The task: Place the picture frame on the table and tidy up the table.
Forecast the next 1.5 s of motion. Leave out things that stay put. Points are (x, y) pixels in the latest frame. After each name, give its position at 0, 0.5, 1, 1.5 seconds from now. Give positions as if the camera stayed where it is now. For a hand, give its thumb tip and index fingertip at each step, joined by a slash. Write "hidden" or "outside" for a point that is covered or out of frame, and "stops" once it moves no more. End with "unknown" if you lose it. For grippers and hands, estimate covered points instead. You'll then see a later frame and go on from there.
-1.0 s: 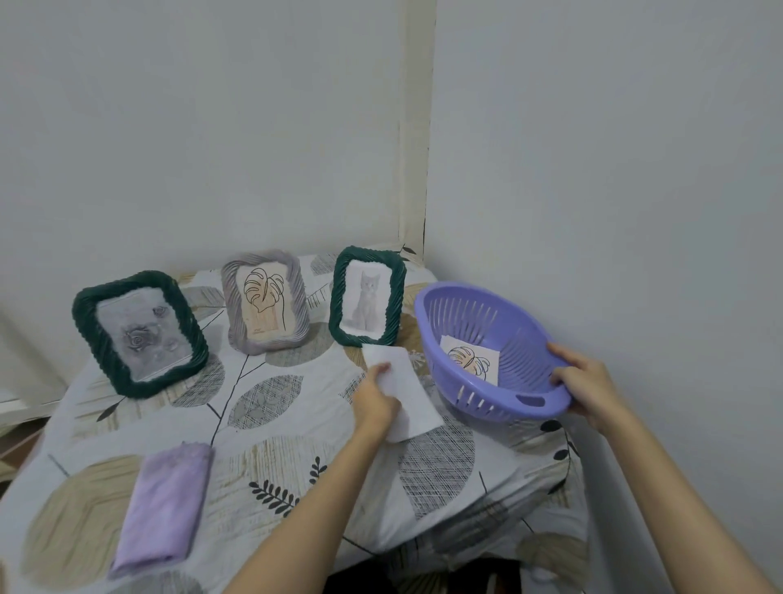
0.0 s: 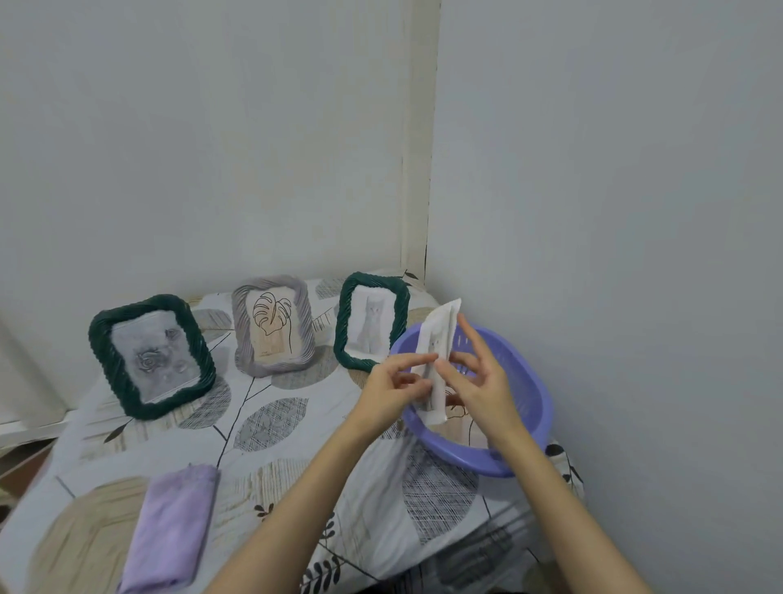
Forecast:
purple plastic basket: (499, 394) (470, 392) (470, 395) (473, 398)
white paper with cat drawing: (437, 359) (462, 407) (467, 412) (467, 412)
left hand: (429, 382)/(437, 356) (414, 395)/(404, 367) (420, 399)/(404, 367) (165, 507)/(140, 505)
right hand: (437, 364)/(456, 313) (484, 402)/(460, 385) (530, 404)/(522, 382) (275, 493)/(252, 480)

